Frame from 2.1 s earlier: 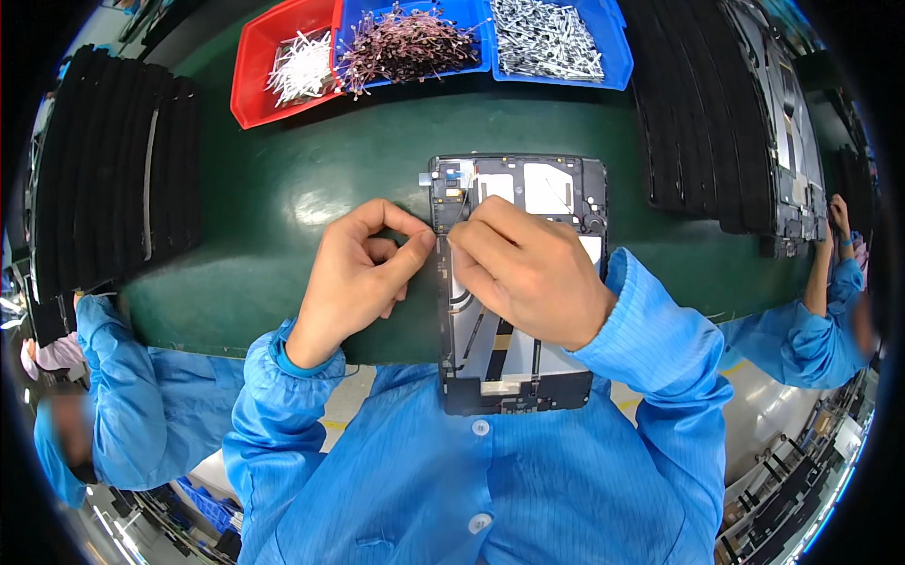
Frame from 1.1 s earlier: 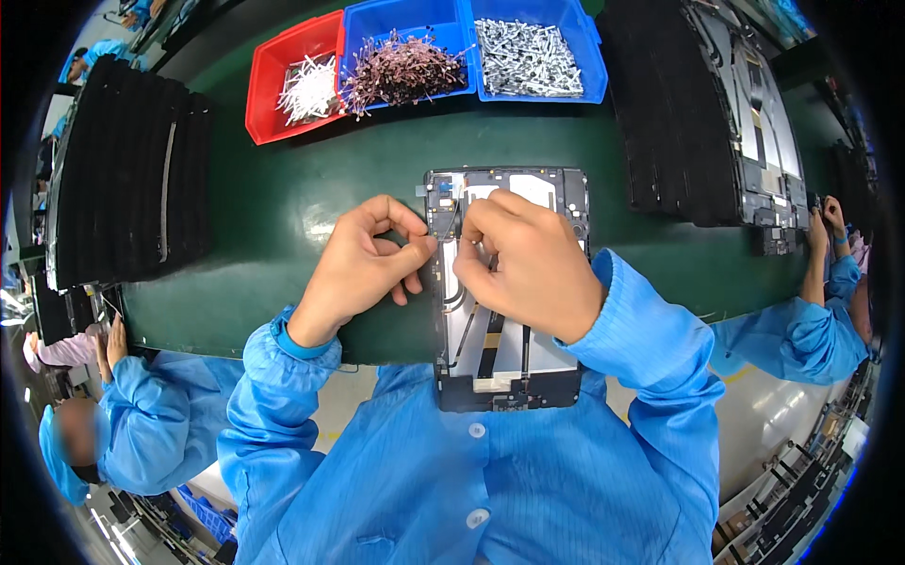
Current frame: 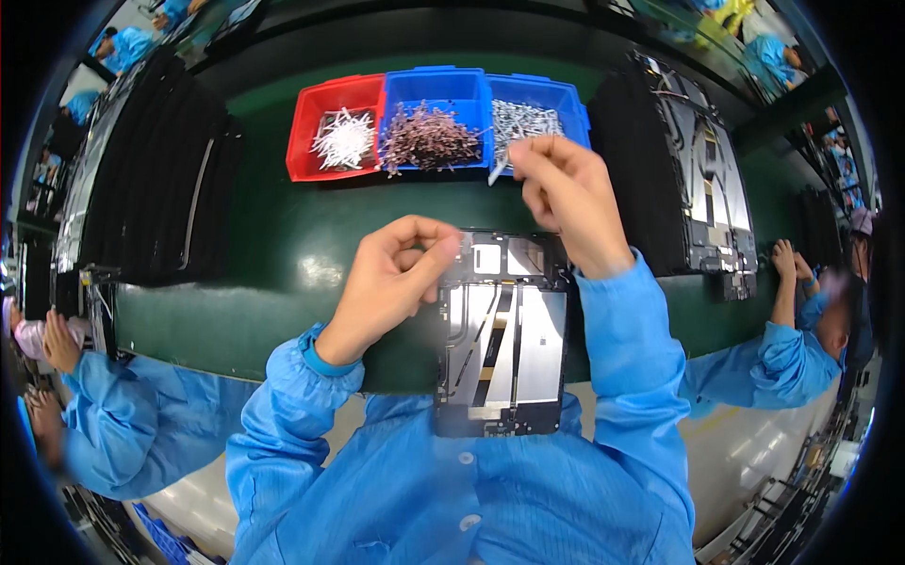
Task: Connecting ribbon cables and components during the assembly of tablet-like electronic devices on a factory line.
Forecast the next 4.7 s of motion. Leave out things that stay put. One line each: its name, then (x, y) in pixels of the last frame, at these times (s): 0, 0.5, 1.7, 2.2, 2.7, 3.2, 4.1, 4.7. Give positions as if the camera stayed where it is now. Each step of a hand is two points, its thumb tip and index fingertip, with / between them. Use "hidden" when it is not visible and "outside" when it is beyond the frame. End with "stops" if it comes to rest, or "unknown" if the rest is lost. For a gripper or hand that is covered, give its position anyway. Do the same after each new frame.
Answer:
open tablet assembly on black foam pad: (502, 335) (502, 335) (502, 335) (416, 297) (421, 256) (426, 260) (442, 256) (540, 197)
small silver button strip: (499, 168) (477, 239) (533, 286) (572, 306) (468, 358) (473, 367) (501, 357) hidden
left hand: (456, 245)/(454, 248) (472, 261)/(466, 270) (437, 323)/(415, 284) (434, 355)/(423, 320) (431, 312)/(405, 272) (437, 319)/(411, 263) (437, 322)/(440, 307) (486, 254)/(466, 174)
right hand: (514, 148)/(511, 152) (491, 242)/(482, 242) (536, 287)/(540, 287) (577, 298)/(571, 295) (477, 354)/(483, 348) (478, 367)/(490, 359) (502, 335)/(499, 301) (679, 291)/(705, 206)

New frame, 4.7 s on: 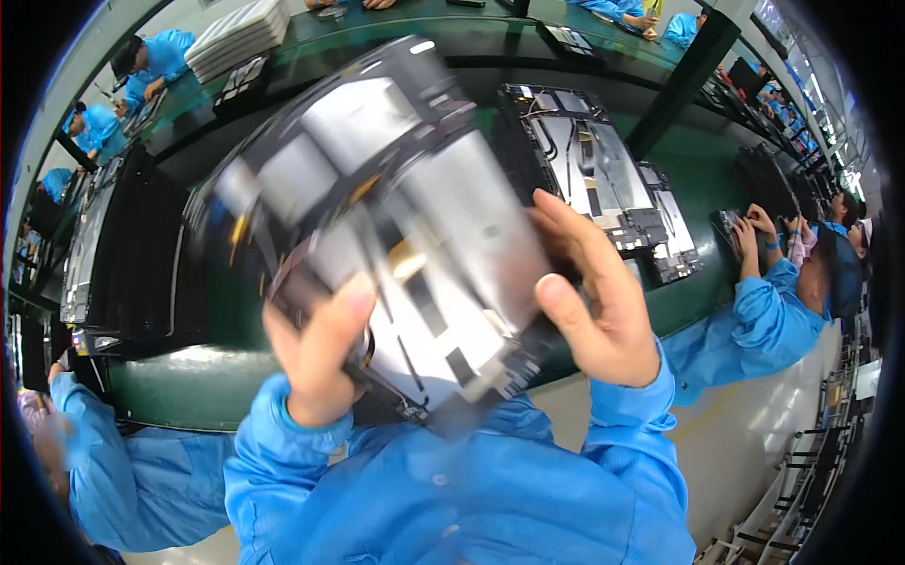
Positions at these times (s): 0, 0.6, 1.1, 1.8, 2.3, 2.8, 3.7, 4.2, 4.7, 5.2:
open tablet assembly on black foam pad: (389, 233) (598, 159) (584, 178) stops
open tablet assembly on black foam pad: (669, 226) (669, 226) (584, 292) (448, 377) (438, 341) (437, 359) stops
left hand: (359, 281)/(345, 230) (596, 193)/(530, 165) (589, 191)/(533, 163) (340, 241)/(337, 239) (387, 354)/(380, 337) (380, 318)/(374, 320) (387, 322)/(386, 307) (390, 321)/(387, 314) stops
right hand: (549, 277)/(556, 198) (665, 171)/(650, 163) (659, 242)/(685, 211) (514, 477)/(542, 353) (446, 421)/(500, 330) (417, 320)/(415, 302) stops

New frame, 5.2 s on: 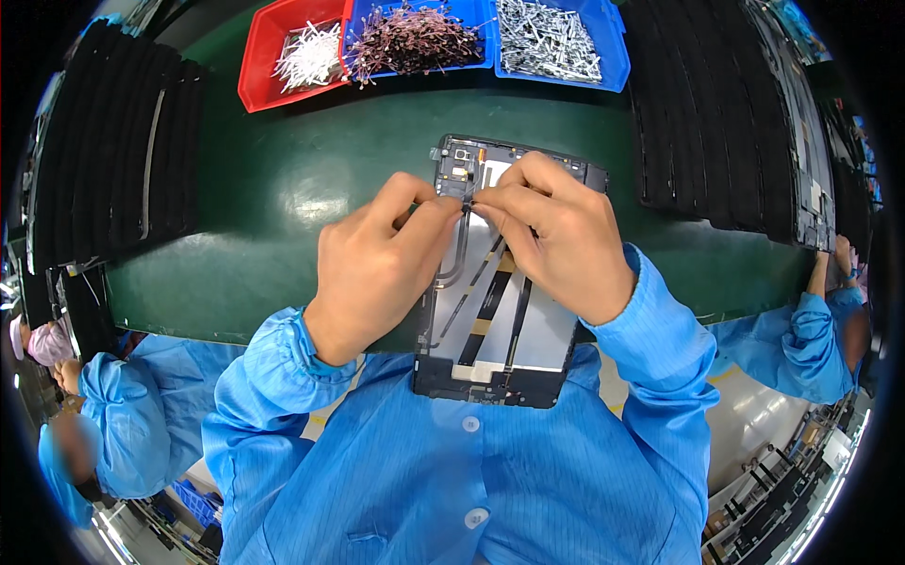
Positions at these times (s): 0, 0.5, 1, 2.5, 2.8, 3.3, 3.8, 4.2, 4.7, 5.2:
open tablet assembly on black foam pad: (506, 274) (506, 275) (505, 275) (509, 276) (508, 270) (445, 318) (448, 321) (461, 319) (520, 275) (458, 180)
left hand: (448, 219)/(451, 207) (445, 217)/(442, 211) (439, 212)/(430, 206) (450, 217)/(434, 207) (440, 264)/(420, 227) (423, 228)/(460, 201) (415, 237)/(463, 213) (417, 239)/(463, 208) (449, 270)/(419, 192) (452, 281)/(446, 236)
right hand: (492, 212)/(488, 197) (494, 207)/(491, 195) (489, 207)/(492, 192) (489, 178)/(495, 171) (603, 248)/(621, 211) (481, 401)/(454, 372) (476, 399)/(452, 380) (494, 387)/(479, 373) (586, 260)/(588, 202) (633, 368)/(649, 192)

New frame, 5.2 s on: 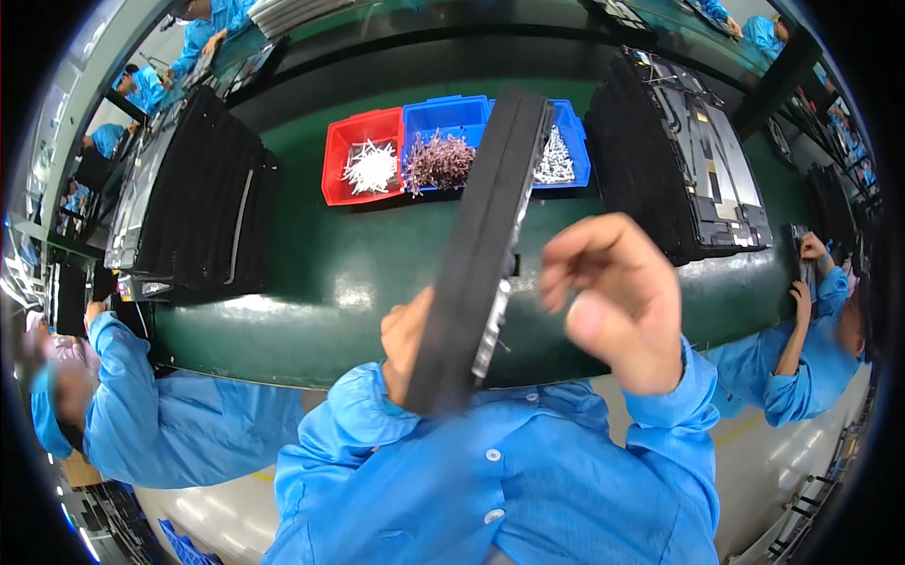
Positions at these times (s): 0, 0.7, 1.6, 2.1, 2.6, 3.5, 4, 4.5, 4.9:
open tablet assembly on black foam pad: (478, 254) (467, 267) (494, 272) (461, 249) (506, 215) (702, 133) (720, 145) stops
left hand: (477, 322)/(472, 288) (489, 310)/(483, 292) (479, 302)/(463, 269) (476, 294)/(459, 259) (439, 297)/(444, 239) (693, 183)/(630, 151) (652, 286)/(617, 221) (618, 270)/(612, 213) (671, 293)/(635, 180)
right hand: (564, 310)/(558, 233) (520, 327)/(506, 279) (536, 386)/(522, 273) (506, 354)/(498, 241) (667, 285)/(683, 207) (789, 181)/(758, 170) (709, 181)/(669, 166) (731, 230)/(711, 211) (801, 269)/(768, 207)

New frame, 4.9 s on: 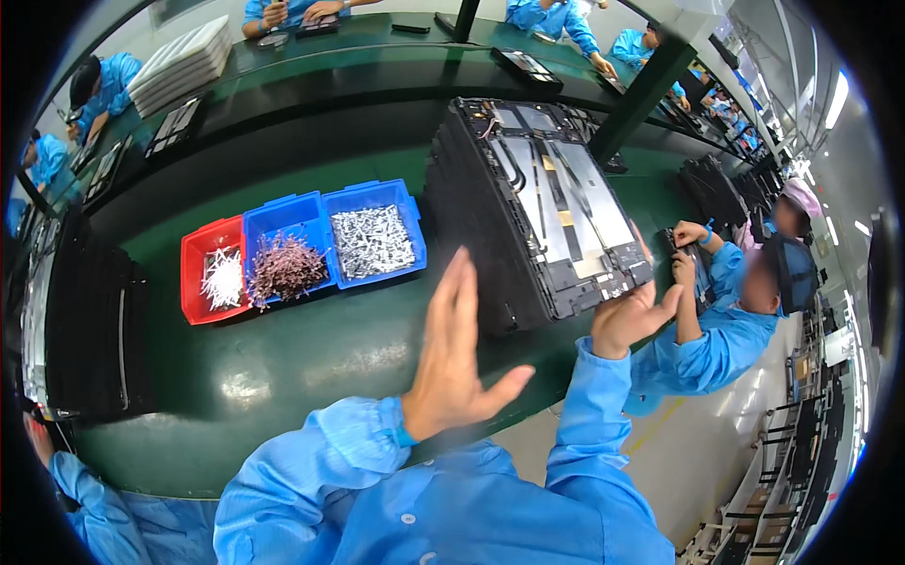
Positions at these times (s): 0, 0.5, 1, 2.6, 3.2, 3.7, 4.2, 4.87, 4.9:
open tablet assembly on black foam pad: (554, 205) (554, 205) (537, 199) (630, 188) hidden hidden hidden hidden hidden
stack of tablet assemblies on black foam pads: (509, 223) (509, 223) (501, 217) (473, 213) hidden hidden hidden hidden hidden
left hand: (525, 358)/(464, 261) (568, 319)/(488, 229) (528, 259)/(451, 234) outside/(349, 240) unknown
right hand: (677, 283)/(631, 232) (652, 250)/(626, 221) (642, 220)/(595, 214) (342, 384)/(306, 312) unknown

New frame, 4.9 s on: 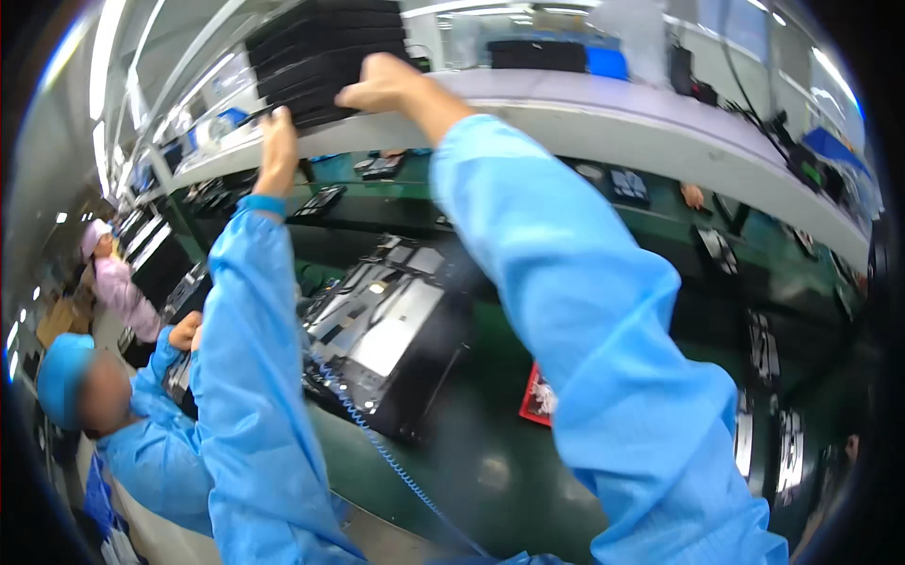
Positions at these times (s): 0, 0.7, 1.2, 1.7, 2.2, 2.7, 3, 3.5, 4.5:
stack of tablet assemblies on black foam pads: (325, 61) hidden hidden hidden hidden hidden hidden (700, 91) hidden
open tablet assembly on black foam pad: hidden (745, 335) (750, 302) (641, 514) (631, 509) stops
left hand: (285, 112)/(277, 117) (540, 520)/(551, 499) (578, 520)/(584, 507) (593, 430)/(596, 417) (611, 419)/(616, 408) (612, 419)/(619, 409) (615, 412)/(619, 406) (611, 411)/(611, 405) (606, 439)/(614, 427)
right hand: (330, 108)/(360, 98) (737, 354)/(772, 337) (748, 336)/(771, 320) outside/(674, 522) (638, 538)/(681, 504) (688, 512)/(712, 475) (773, 493)/(803, 440) unknown

